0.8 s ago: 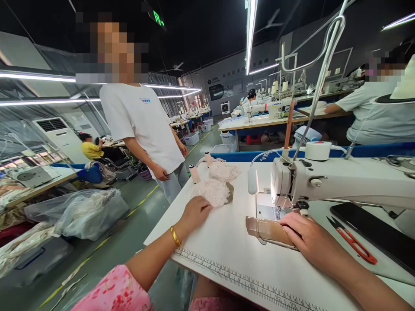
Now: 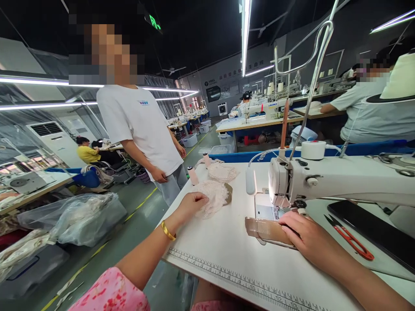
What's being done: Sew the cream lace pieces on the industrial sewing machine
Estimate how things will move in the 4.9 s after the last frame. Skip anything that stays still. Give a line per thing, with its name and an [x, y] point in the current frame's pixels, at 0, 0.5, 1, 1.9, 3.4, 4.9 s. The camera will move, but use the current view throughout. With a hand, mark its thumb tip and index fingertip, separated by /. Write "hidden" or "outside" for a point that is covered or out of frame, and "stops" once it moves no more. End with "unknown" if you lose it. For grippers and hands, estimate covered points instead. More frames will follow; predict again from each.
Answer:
cream lace piece: [211, 198] [259, 243] [270, 236] [275, 238] [272, 237] [280, 250]
left hand: [215, 200]/[211, 205] [253, 224]/[248, 217] [272, 219]/[267, 214] [266, 224]/[266, 224] [265, 224]/[272, 226] [276, 229]/[274, 230]
right hand: [283, 224]/[279, 230] [273, 227]/[270, 228] [271, 225]/[273, 222] [276, 227]/[277, 224] [279, 228]/[275, 230] [282, 219]/[284, 225]

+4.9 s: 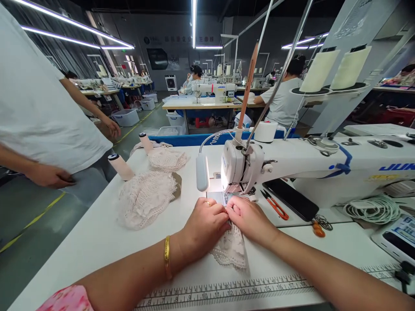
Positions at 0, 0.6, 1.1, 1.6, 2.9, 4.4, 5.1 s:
cream lace piece: [231, 243] [232, 237] [235, 231] [236, 227] [235, 202] [232, 211] [232, 207]
left hand: [226, 221]/[225, 223] [227, 219]/[229, 217] [228, 220]/[228, 213] [227, 219]/[229, 213] [219, 212]/[220, 211] [225, 219]/[231, 225] [229, 203]/[225, 217]
right hand: [230, 208]/[233, 214] [236, 211]/[230, 216] [240, 207]/[231, 209] [242, 207]/[230, 206] [243, 195]/[238, 198] [238, 210]/[239, 217] [232, 213]/[228, 202]

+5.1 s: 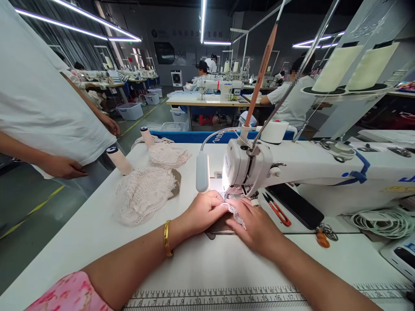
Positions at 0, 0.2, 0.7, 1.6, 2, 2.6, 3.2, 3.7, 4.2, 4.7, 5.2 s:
cream lace piece: [231, 209] [231, 205] [227, 210] [224, 199] [223, 197] [223, 193] [223, 192] [221, 199] [223, 213] [228, 225] [229, 221]
left hand: [229, 205]/[224, 220] [231, 202]/[223, 220] [222, 223]/[224, 229] [221, 215]/[226, 217] [220, 214]/[227, 217] [221, 207]/[224, 211] [221, 207]/[224, 211] [223, 212]/[210, 216] [219, 209]/[212, 218] [224, 220]/[226, 223] [225, 220]/[227, 222]
right hand: [232, 216]/[228, 204] [241, 208]/[231, 207] [243, 220]/[232, 229] [247, 215]/[230, 217] [247, 215]/[231, 217] [248, 212]/[231, 207] [248, 210]/[228, 201] [246, 213]/[228, 208] [243, 216]/[225, 216] [243, 221]/[231, 227] [246, 217]/[233, 224]

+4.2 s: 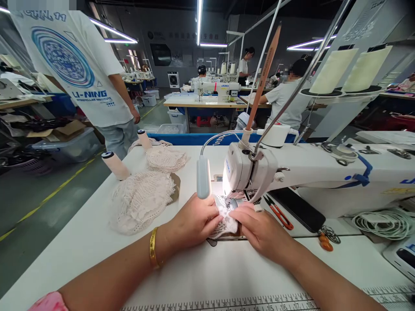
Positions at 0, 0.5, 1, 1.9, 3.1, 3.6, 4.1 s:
cream lace piece: [224, 218] [230, 230] [231, 227] [228, 212] [223, 198] [219, 200] [208, 240]
left hand: [220, 214]/[213, 224] [226, 226]/[228, 228] [227, 226]/[229, 227] [222, 232]/[228, 238] [219, 211]/[224, 214] [218, 221]/[212, 215] [202, 215]/[192, 213]
right hand: [245, 221]/[227, 221] [245, 226]/[233, 233] [248, 222]/[236, 229] [244, 226]/[232, 233] [247, 217]/[228, 205] [242, 221]/[224, 217] [228, 251]/[213, 253]

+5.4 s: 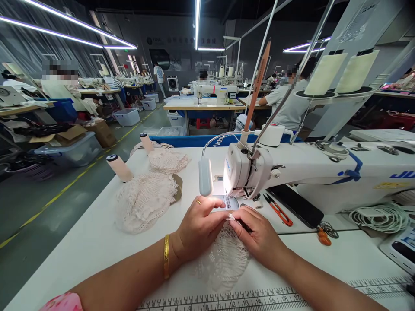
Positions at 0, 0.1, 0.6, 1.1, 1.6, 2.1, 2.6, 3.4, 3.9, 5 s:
cream lace piece: [224, 255] [224, 255] [231, 253] [249, 254] [246, 242] [246, 229] [239, 229] [239, 222] [238, 217] [236, 211]
left hand: [223, 215]/[230, 214] [223, 215]/[230, 216] [229, 222]/[234, 224] [228, 223]/[224, 228] [227, 218]/[223, 230] [229, 220]/[228, 225] [229, 221]/[232, 219] [228, 217]/[233, 215] [229, 217]/[232, 216] [228, 218]/[229, 225]
right hand: [234, 219]/[232, 226] [233, 222]/[232, 224] [243, 227]/[237, 229] [239, 218]/[244, 224] [242, 217]/[241, 221] [252, 210]/[246, 214] [246, 220]/[232, 219] [248, 215]/[233, 211] [243, 217]/[233, 209] [237, 226]/[235, 230]

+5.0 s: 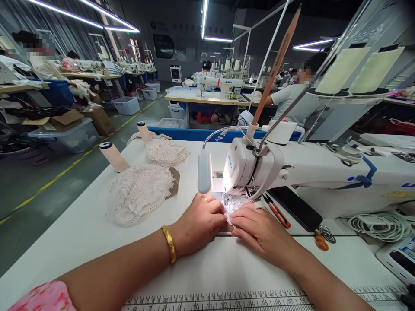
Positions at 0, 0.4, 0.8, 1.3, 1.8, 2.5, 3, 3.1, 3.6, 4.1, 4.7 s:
cream lace piece: [233, 210] [233, 208] [233, 205] [233, 204] [232, 204] [223, 210] [224, 210] [223, 210] [222, 204] [222, 195] [223, 196]
left hand: [224, 217]/[225, 223] [222, 216]/[225, 221] [222, 219]/[226, 220] [221, 209]/[224, 215] [217, 195]/[223, 195] [218, 213]/[217, 222] [224, 217]/[225, 220] [223, 215]/[223, 219] [218, 220]/[225, 225] [220, 208]/[222, 214] [220, 202]/[219, 208]
right hand: [234, 226]/[231, 229] [235, 225]/[229, 224] [234, 223]/[228, 221] [234, 218]/[226, 215] [234, 216]/[227, 204] [238, 215]/[227, 217] [243, 216]/[229, 217] [242, 215]/[229, 217] [240, 217]/[229, 219] [237, 212]/[228, 207] [237, 213]/[228, 206]

